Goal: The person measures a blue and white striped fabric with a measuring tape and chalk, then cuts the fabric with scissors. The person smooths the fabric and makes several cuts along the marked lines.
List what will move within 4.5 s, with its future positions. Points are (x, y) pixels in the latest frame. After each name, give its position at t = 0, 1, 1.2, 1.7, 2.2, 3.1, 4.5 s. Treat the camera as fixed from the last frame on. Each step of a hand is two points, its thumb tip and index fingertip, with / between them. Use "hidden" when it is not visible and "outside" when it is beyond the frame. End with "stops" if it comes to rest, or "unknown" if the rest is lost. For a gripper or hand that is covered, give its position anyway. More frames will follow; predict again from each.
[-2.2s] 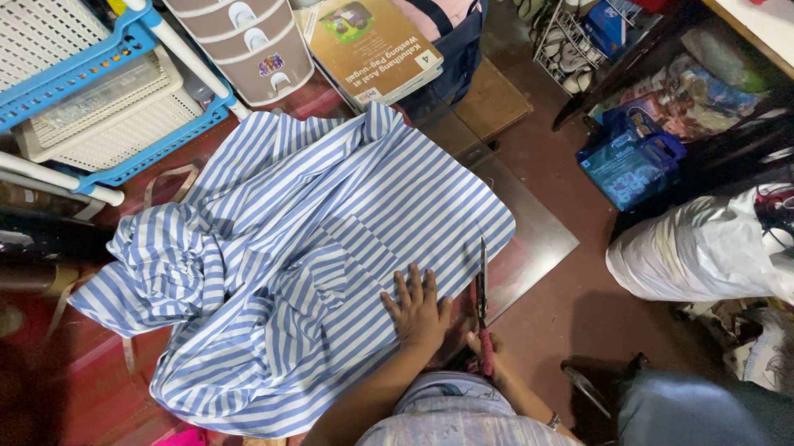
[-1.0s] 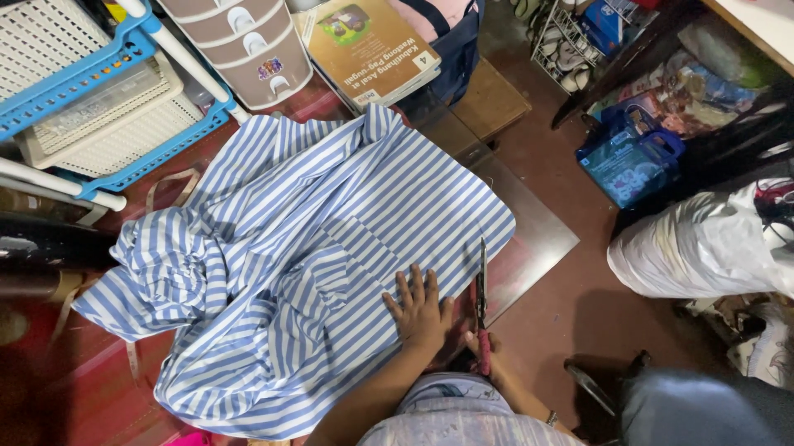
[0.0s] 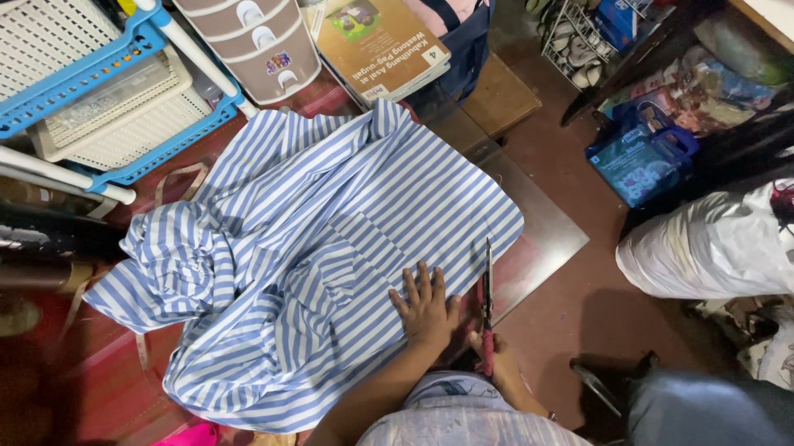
large red-handled scissors: (488, 310) (494, 310) (496, 311) (505, 309) (503, 301) (504, 303) (513, 298)
right hand: (473, 336)/(476, 343) (482, 340)/(485, 346) (485, 341)/(490, 349) (495, 338)/(505, 348) (496, 330)/(500, 332) (502, 332)/(507, 338) (514, 329)/(532, 339)

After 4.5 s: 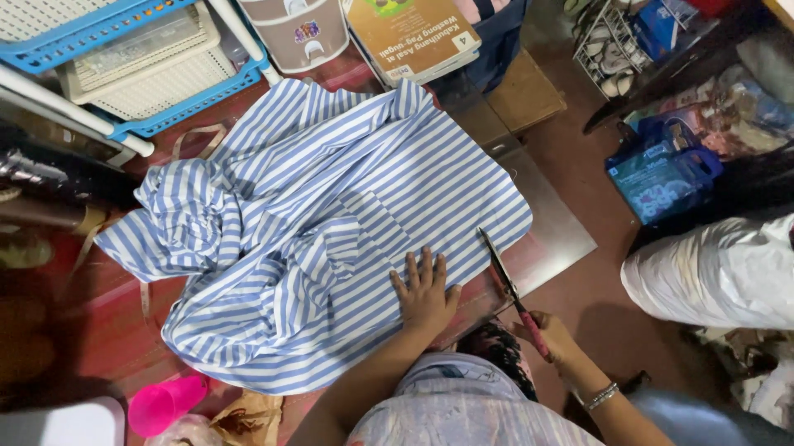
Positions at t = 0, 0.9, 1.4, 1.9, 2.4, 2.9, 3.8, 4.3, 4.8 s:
large red-handled scissors: (514, 295) (510, 322) (516, 309) (516, 307) (511, 313) (511, 316) (515, 319) (514, 322) (511, 325)
left hand: (460, 287)/(441, 255) (478, 283)/(479, 271) (480, 290)/(480, 287) (476, 300)/(478, 290) (472, 301)/(474, 292) (472, 302)/(474, 293) (474, 306)/(473, 298) (471, 308)/(474, 299) (468, 307)/(465, 285)
right hand: (511, 325)/(527, 337) (512, 346)/(509, 363) (517, 333)/(526, 345) (518, 337)/(526, 342) (512, 345)/(521, 348) (514, 351)/(525, 357) (520, 354)/(528, 357) (514, 359)/(528, 362) (517, 365)/(531, 367)

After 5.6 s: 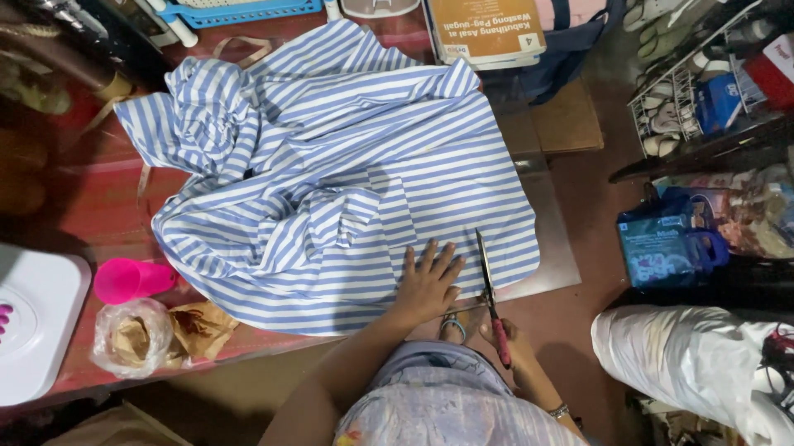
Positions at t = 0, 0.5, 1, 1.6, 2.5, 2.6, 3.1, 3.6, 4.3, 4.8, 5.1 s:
large red-handled scissors: (490, 299) (490, 299) (491, 299) (489, 285) (492, 291) (491, 291) (490, 292) (486, 283) stops
left hand: (460, 288)/(462, 257) (461, 287)/(462, 255) (463, 287)/(452, 246) (462, 302)/(456, 261) (465, 303)/(458, 262) (464, 304)/(458, 263) (460, 282)/(457, 252) (462, 265)/(458, 231) (461, 267)/(448, 229) (459, 266)/(441, 228) (458, 266)/(440, 227)
right hand: (481, 328)/(488, 331) (481, 329)/(489, 339) (483, 335)/(493, 339) (482, 311)/(485, 317) (485, 316)/(491, 327) (485, 318)/(492, 326) (482, 322)/(493, 331) (481, 306)/(490, 318) (478, 299)/(480, 305) (479, 303)/(482, 307) (476, 306)/(483, 313)

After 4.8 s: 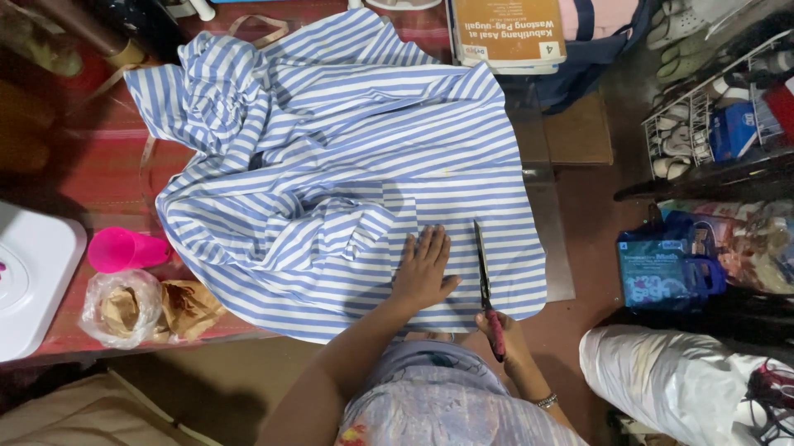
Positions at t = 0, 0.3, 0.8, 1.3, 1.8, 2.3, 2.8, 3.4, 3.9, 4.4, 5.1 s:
large red-handled scissors: (485, 292) (484, 292) (485, 282) (482, 272) (481, 271) (477, 250) (475, 249) (477, 245) (480, 244) (477, 243) (480, 255)
left hand: (461, 278)/(447, 236) (460, 277)/(446, 236) (465, 283)/(450, 238) (465, 284)/(451, 237) (463, 281)/(452, 237) (459, 284)/(451, 236) (460, 283)/(450, 235) (456, 216)/(456, 186) (463, 215)/(460, 181) (462, 216)/(460, 182) (434, 231)/(427, 197)
right hand: (477, 317)/(478, 321) (474, 320)/(479, 327) (471, 309)/(482, 319) (468, 292)/(477, 302) (467, 295)/(475, 301) (463, 269)/(474, 273) (464, 265)/(469, 277) (469, 257)/(474, 275) (466, 261)/(478, 273) (462, 263)/(471, 278) (466, 275)/(474, 284)

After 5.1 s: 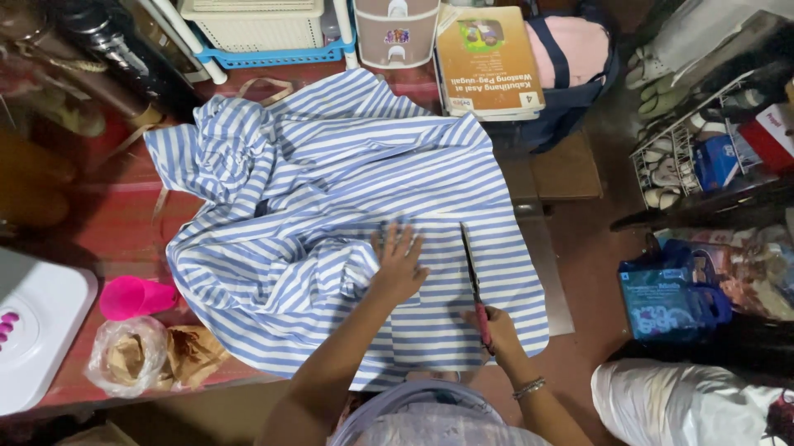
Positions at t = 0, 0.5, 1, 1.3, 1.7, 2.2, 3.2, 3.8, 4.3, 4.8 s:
large red-handled scissors: (475, 290) (495, 328) (498, 349) (496, 339) (504, 357) (501, 352) (505, 370) (521, 358) (503, 357) (505, 351)
left hand: (429, 268)/(420, 235) (432, 332)/(422, 293) (455, 314)/(449, 283) (468, 300)/(466, 265) (468, 304)/(467, 267) (471, 301)/(469, 266) (474, 282)/(488, 260) (478, 300)/(473, 289) (471, 286)/(472, 285) (475, 292)/(474, 289)
right hand: (462, 311)/(472, 319) (500, 350)/(498, 348) (493, 378)/(500, 384) (492, 369)/(495, 375) (520, 382)/(516, 404) (498, 386)/(501, 391) (513, 400)/(503, 400) (518, 394)/(519, 402) (507, 393)/(513, 403) (497, 378)/(507, 382)

